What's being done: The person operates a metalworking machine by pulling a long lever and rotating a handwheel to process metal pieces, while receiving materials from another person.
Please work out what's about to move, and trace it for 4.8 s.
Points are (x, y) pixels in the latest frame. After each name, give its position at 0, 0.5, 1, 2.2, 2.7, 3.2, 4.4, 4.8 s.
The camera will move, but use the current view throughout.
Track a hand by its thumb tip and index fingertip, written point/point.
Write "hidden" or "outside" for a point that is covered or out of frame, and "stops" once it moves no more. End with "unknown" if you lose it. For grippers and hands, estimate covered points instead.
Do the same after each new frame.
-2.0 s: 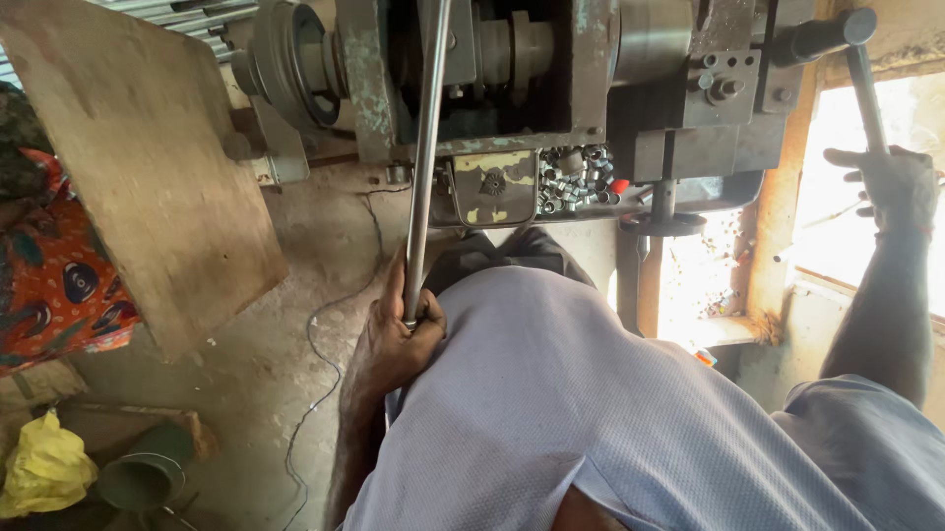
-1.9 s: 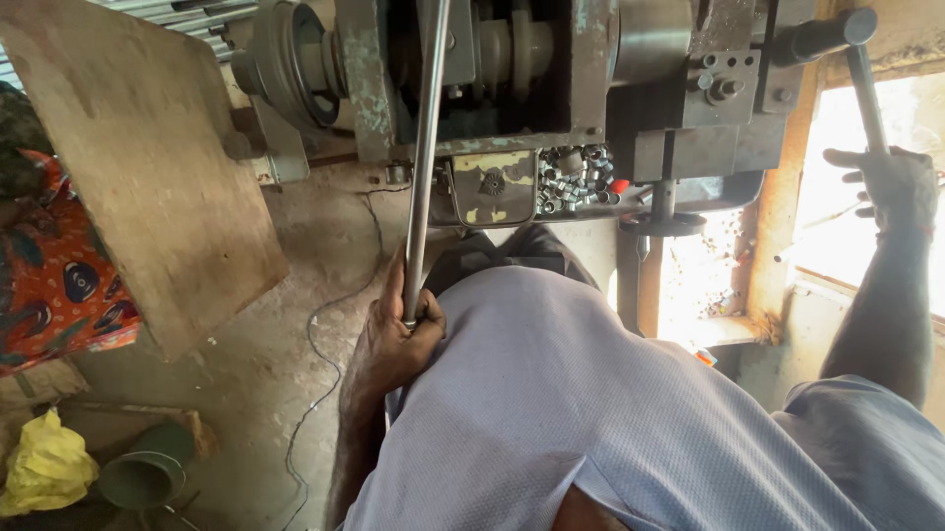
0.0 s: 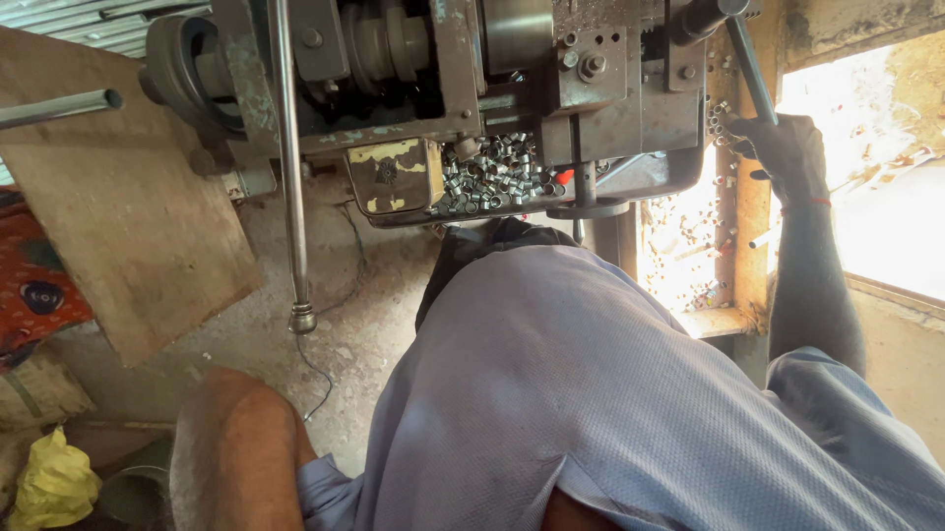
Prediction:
long chrome lever with knob: (289, 148) (289, 148) (289, 148) (275, 155) (281, 156) (281, 158) (238, 160) (230, 169)
dark steel lever: (766, 115) (768, 116) (765, 114) (768, 133) (769, 135) (767, 133) (768, 129) (756, 134)
right hand: (728, 118)/(739, 125) (726, 117)/(739, 127) (734, 114)/(756, 122) (734, 123)/(750, 130) (732, 127)/(752, 134) (739, 128)/(754, 141) (786, 137)/(765, 144) (833, 206)/(759, 209)

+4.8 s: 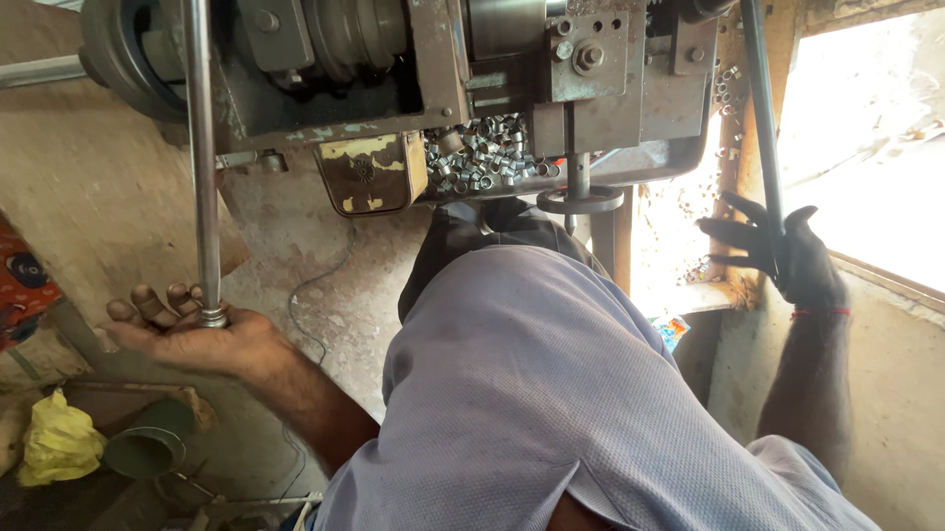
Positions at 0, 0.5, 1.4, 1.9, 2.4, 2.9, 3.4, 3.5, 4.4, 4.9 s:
long chrome lever with knob: (202, 142) (205, 140) (177, 127) (176, 139) (179, 145) (178, 147) (177, 145) (176, 146) (172, 145) (167, 144)
left hand: (108, 331)/(115, 300) (112, 353)/(115, 313) (44, 345)/(86, 320) (44, 344)/(82, 331) (55, 359)/(73, 329) (48, 350)/(90, 332) (48, 351)/(86, 329) (47, 350)/(88, 329) (52, 351)/(88, 331) (48, 344)/(85, 334)
right hand: (837, 197)/(761, 194) (741, 210)/(719, 207) (526, 208)/(536, 213) (518, 217)/(526, 231) (602, 237)/(596, 241) (547, 242)/(542, 240) (629, 235)/(588, 235) (619, 233)/(587, 241) (602, 237)/(620, 240) (603, 217)/(612, 202)

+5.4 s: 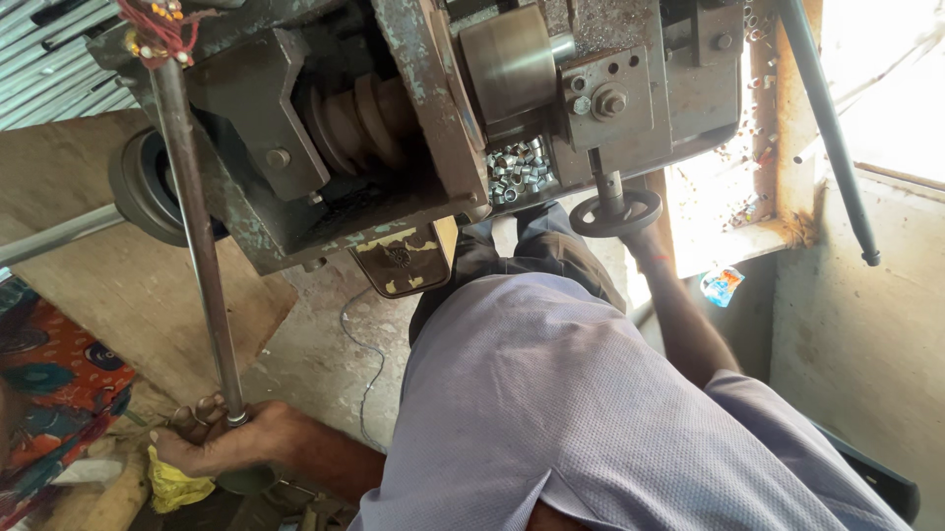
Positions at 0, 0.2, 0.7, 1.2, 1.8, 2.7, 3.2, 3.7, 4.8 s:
long chrome lever with knob: (199, 239) (201, 238) (203, 238) (203, 238) (203, 237) (227, 217) (247, 203) (260, 220) (218, 232)
metal handwheel: (614, 212) (614, 212) (616, 212) (616, 213) (616, 212) (620, 204) (628, 197) (619, 200) (617, 209)
left hand: (161, 438)/(182, 420) (161, 437)/(184, 420) (160, 436)/(184, 420) (161, 439)/(180, 420) (161, 438)/(181, 418) (188, 411)/(183, 405) (193, 410)/(175, 387) (285, 389)/(231, 421) (159, 455)/(183, 421)
right hand: (586, 198)/(587, 191) (539, 212)/(561, 224) (597, 218)/(579, 240) (665, 217)/(617, 222) (698, 219)/(629, 237) (587, 214)/(592, 210) (592, 209)/(598, 197) (615, 193)/(622, 176) (636, 208)/(607, 220)

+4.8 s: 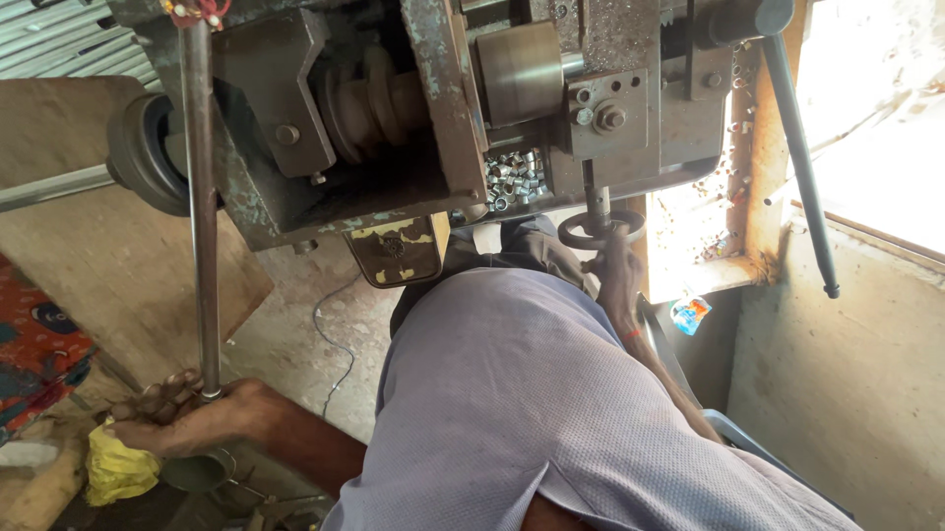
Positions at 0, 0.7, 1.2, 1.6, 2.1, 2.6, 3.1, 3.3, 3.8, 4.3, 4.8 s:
right hand: (620, 228)/(591, 238) (673, 221)/(625, 250) (545, 246)/(558, 232) (570, 249)/(564, 249) (562, 241)/(560, 233) (578, 238)/(573, 246) (668, 218)/(622, 253) (671, 214)/(625, 248) (602, 221)/(600, 231) (584, 222)/(572, 212) (583, 223)/(580, 219)

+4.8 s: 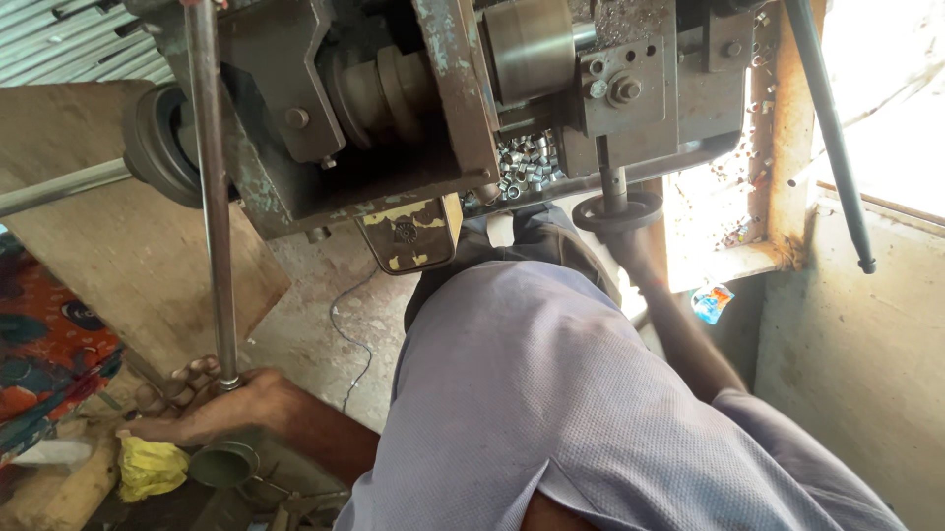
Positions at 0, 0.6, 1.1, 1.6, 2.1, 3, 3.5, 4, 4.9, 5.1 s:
right hand: (599, 209)/(595, 205) (678, 201)/(628, 230) (607, 215)/(597, 224) (594, 234)/(588, 237) (584, 226)/(587, 198) (681, 199)/(629, 226) (586, 208)/(586, 219) (580, 238)/(586, 235) (599, 217)/(588, 227) (663, 206)/(630, 211)

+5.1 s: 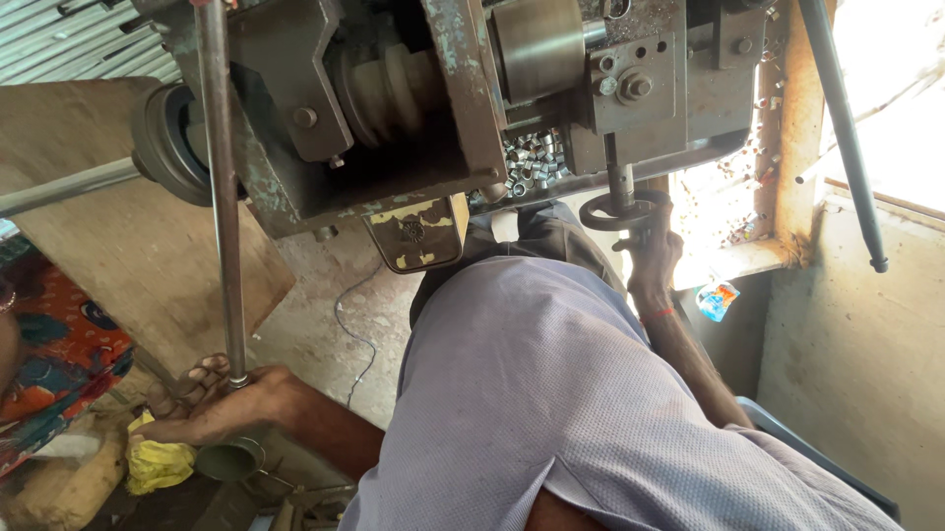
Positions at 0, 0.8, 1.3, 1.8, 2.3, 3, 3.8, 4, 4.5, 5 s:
left hand: (137, 437)/(162, 380) (141, 432)/(160, 377) (159, 434)/(183, 378) (138, 439)/(166, 385) (139, 439)/(171, 383) stops
right hand: (670, 204)/(636, 209) (591, 208)/(594, 207) (606, 212)/(594, 203) (630, 206)/(620, 193) (662, 201)/(639, 208) (588, 210)/(588, 228) (587, 211)/(594, 202) (608, 217)/(607, 203) (638, 209)/(631, 204) (697, 197)/(647, 232)

